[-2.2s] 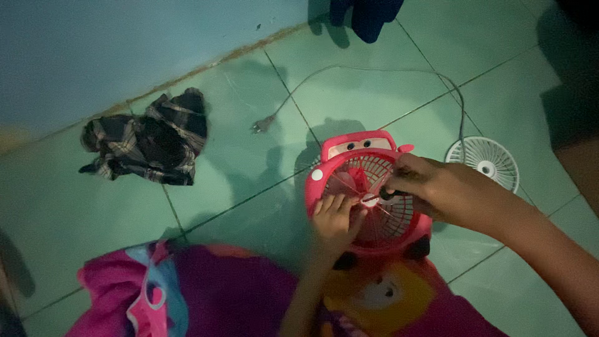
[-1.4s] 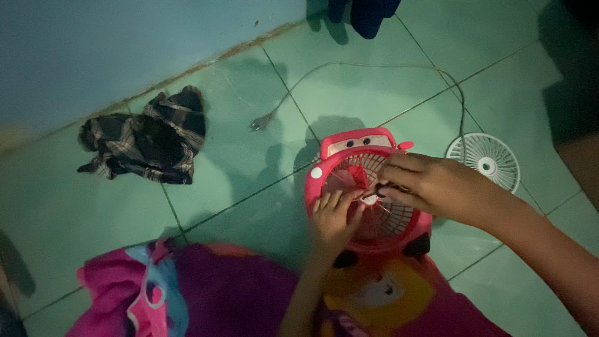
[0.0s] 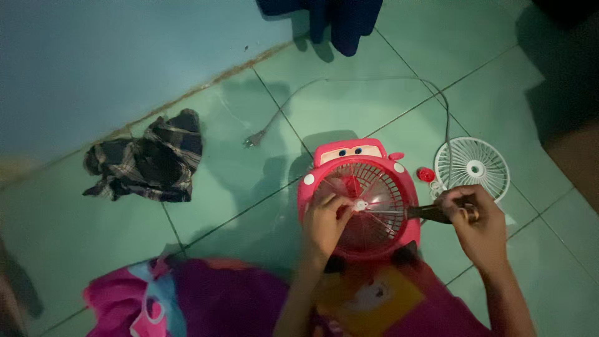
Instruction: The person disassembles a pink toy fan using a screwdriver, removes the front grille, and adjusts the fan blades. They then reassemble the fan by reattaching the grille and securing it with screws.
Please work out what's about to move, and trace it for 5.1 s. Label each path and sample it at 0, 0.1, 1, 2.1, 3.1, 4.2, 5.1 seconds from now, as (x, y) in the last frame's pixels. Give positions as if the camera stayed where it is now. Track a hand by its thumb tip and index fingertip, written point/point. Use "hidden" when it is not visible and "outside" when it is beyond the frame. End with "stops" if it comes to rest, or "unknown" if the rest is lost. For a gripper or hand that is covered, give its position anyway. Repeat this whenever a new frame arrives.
black and yellow screwdriver: (426, 213) (421, 202) (451, 193) (480, 222) (480, 242) (480, 242) (466, 247)
left hand: (354, 209)/(348, 205) (352, 208)/(349, 200) (340, 200)/(335, 199) (359, 217)/(358, 213) (352, 214)/(352, 224) (384, 228)/(386, 235) (374, 217)/(372, 215)
right hand: (448, 202)/(450, 197) (459, 194)/(444, 196) (474, 200)/(453, 207) (498, 239)/(475, 230) (406, 239)/(401, 225) (396, 240)/(395, 236) (460, 261)/(470, 272)

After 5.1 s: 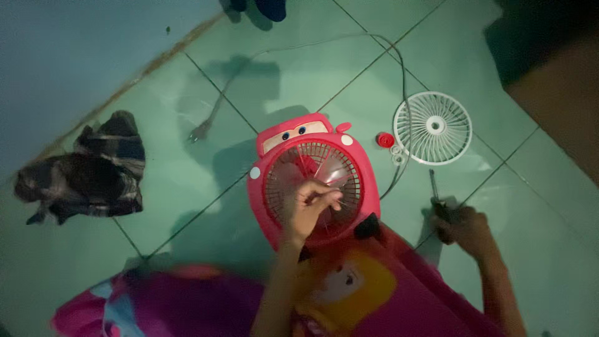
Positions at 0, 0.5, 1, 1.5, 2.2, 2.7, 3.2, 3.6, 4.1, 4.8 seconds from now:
black and yellow screwdriver: (439, 206) (455, 197) (409, 219) (401, 217) (407, 221) (409, 223) (409, 224) (410, 222) (420, 224) (410, 221)
left hand: (336, 194)/(335, 193) (321, 202)/(321, 197) (333, 216)/(325, 211) (335, 222)/(324, 216) (333, 225)/(327, 219) (336, 227)/(330, 220) (332, 226)/(329, 221) (331, 224)/(328, 219) (337, 225)/(337, 221) (342, 224)/(337, 218)
right hand: (436, 220)/(447, 228) (464, 212)/(461, 202) (424, 232)/(421, 210) (417, 232)/(414, 210) (424, 235)/(420, 212) (421, 236)/(421, 218) (422, 234)/(419, 216) (423, 234)/(420, 215) (431, 237)/(432, 215) (419, 226)/(416, 224)

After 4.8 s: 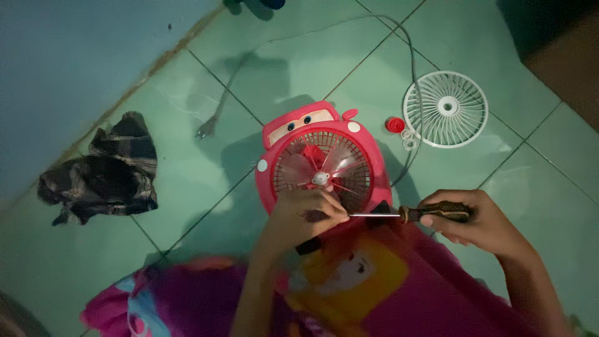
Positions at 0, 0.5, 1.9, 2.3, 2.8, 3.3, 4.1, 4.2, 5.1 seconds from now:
black and yellow screwdriver: (412, 214) (410, 217) (396, 220) (382, 221) (390, 221) (409, 223) (455, 186) stops
left hand: (343, 220)/(337, 214) (342, 228)/(343, 222) (331, 228)/(328, 226) (316, 229)/(316, 225) (331, 222)/(327, 217) (359, 213)/(359, 208) (308, 180)/(302, 174) (303, 186)/(299, 176) (363, 209)/(359, 200)
right hand: (424, 218)/(422, 216) (422, 223)/(422, 221) (405, 224)/(407, 225) (393, 226)/(395, 228) (404, 203)/(398, 223) (408, 240)/(412, 239) (441, 191)/(468, 191) (446, 188)/(479, 191) (373, 210)/(373, 211)

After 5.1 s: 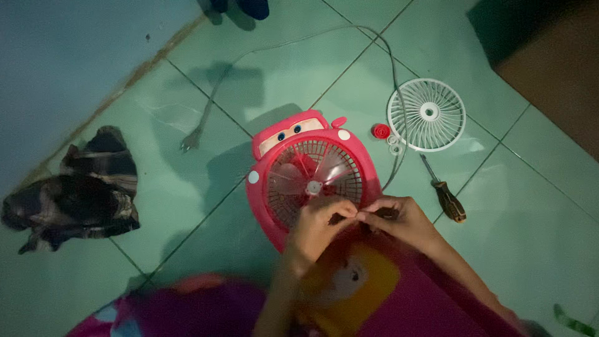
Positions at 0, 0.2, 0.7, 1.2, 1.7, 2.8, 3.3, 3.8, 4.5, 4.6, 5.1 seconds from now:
small white plastic hub cap: (314, 188) (314, 188) (312, 187) (311, 189) (318, 199) (346, 206) (344, 213) (350, 213) (420, 174) (427, 168) (411, 158)
left hand: (357, 219)/(353, 210) (351, 212)/(349, 201) (311, 199)/(304, 180) (312, 201)/(304, 182) (316, 210)/(311, 195) (349, 216)/(336, 207) (348, 224)/(338, 210) (353, 228)/(346, 215) (284, 201)/(275, 205) (281, 201)/(275, 194) (274, 205)/(267, 207)
right hand: (364, 218)/(364, 219) (376, 202)/(372, 201) (404, 155)/(409, 152) (399, 156)/(402, 150) (334, 219)/(331, 190) (357, 214)/(352, 204) (362, 220)/(353, 207) (362, 214)/(352, 208) (423, 179)/(425, 172) (432, 174)/(432, 170) (422, 170)/(416, 156)

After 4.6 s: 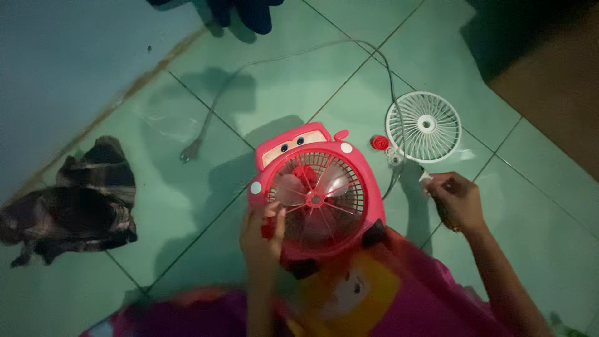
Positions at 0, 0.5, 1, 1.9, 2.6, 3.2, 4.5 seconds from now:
pink car-shaped toy fan: (314, 192) (314, 192) (314, 192) (314, 192) (314, 192) (313, 197) (236, 116)
small white plastic hub cap: (426, 178) (410, 168) (401, 161) (403, 162) (401, 159) hidden (395, 166)
left hand: (281, 212)/(274, 205) (274, 215)/(267, 217) (279, 223)/(273, 209) (275, 221)/(267, 206) (270, 225)/(260, 207) (268, 218)/(240, 206) (189, 157)/(145, 141)
right hand: (430, 184)/(431, 179) (420, 180)/(414, 166) (417, 179)/(414, 162) (410, 172)/(411, 161) (405, 167)/(411, 156) (395, 168)/(392, 164) (304, 136)/(303, 78)

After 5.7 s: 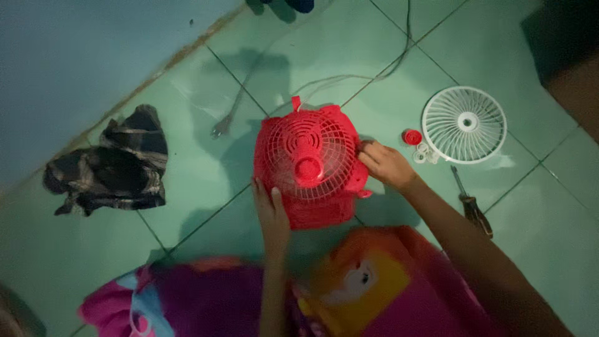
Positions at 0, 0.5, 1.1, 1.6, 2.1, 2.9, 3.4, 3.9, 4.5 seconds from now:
black and yellow screwdriver: (471, 205) (471, 205) (469, 202) (452, 198) (403, 192) (383, 194) (384, 194) (369, 196) (367, 196)
left hand: (274, 186)/(255, 175) (265, 187)/(253, 179) (327, 169)/(311, 139) (329, 166)/(310, 137) (333, 170)/(311, 135) (334, 169)/(312, 134) (338, 171)/(316, 132) (338, 157)/(319, 138) (339, 154)/(323, 117)
right hand: (365, 166)/(361, 155) (376, 162)/(383, 163) (455, 223)/(492, 209) (448, 208)/(465, 205) (412, 199)/(418, 185) (392, 195)/(400, 186) (392, 195)/(399, 185) (373, 193)/(397, 193) (377, 201)/(379, 184)

